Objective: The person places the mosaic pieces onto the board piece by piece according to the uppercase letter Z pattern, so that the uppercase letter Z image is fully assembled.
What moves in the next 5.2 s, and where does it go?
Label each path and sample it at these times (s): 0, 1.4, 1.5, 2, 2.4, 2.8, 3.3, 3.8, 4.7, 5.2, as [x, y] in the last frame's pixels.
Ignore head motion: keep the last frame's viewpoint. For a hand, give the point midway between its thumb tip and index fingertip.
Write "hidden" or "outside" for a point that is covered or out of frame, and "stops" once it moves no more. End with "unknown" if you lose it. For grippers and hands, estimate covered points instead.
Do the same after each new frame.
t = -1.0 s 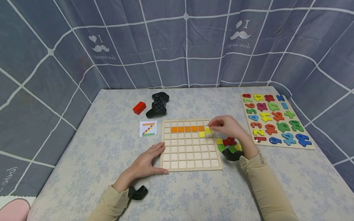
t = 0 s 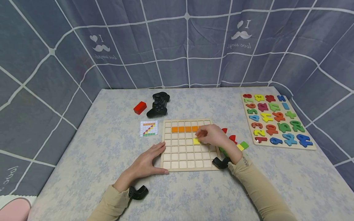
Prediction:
yellow square tile: [220, 141] [220, 141] [220, 141] [220, 141] [219, 141] [220, 141] [220, 141] [209, 137] [190, 148] [190, 148]
right hand: [196, 138] [216, 136] [216, 137] [217, 139] [218, 140] [218, 141] [220, 142] [209, 136] [191, 146] [202, 141]

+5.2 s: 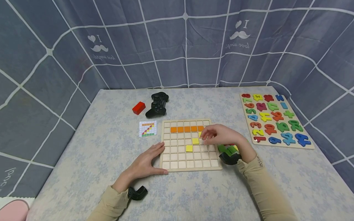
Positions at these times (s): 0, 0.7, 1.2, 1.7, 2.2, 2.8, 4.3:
yellow square tile: [236, 147] [236, 147] [236, 147] [238, 147] [238, 147] [237, 145] [182, 155]
right hand: [201, 141] [230, 138] [235, 144] [236, 146] [237, 147] [235, 146] [181, 153]

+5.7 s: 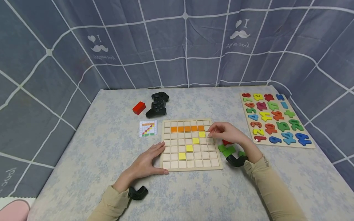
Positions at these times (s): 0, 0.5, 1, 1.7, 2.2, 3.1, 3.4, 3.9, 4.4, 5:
red quarter-circle tile: [225, 131] [225, 131] [225, 131] [225, 130] [226, 130] [197, 133] stops
right hand: [207, 134] [221, 128] [223, 129] [224, 130] [224, 132] [196, 131] [192, 134] [201, 127] [223, 127] [231, 132]

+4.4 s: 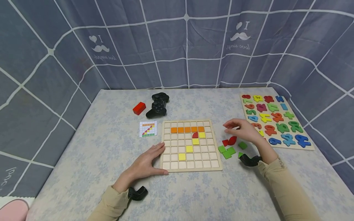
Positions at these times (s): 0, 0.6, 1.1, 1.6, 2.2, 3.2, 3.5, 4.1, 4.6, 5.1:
right hand: [223, 128] [231, 133] [231, 137] [232, 138] [232, 139] [232, 138] [231, 138] [232, 139] [232, 139] [226, 135]

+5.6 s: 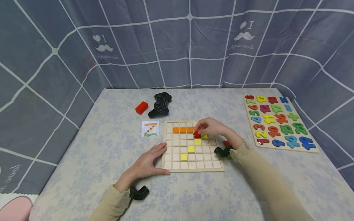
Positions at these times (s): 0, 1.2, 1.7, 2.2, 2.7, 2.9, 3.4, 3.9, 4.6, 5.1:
red quarter-circle tile: [196, 133] [191, 143] stops
right hand: [196, 133] [191, 137] [218, 130] [229, 135] [231, 139] [231, 141] [230, 143] [230, 143] [230, 143] [229, 141]

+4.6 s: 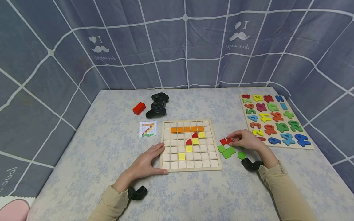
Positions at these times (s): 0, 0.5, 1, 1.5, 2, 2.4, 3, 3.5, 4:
red quarter-circle tile: [229, 141] [231, 138] [198, 144] [182, 149] stops
right hand: [227, 142] [226, 139] [197, 143] [179, 147] [184, 144] [203, 134] [219, 136] [221, 139] [220, 141]

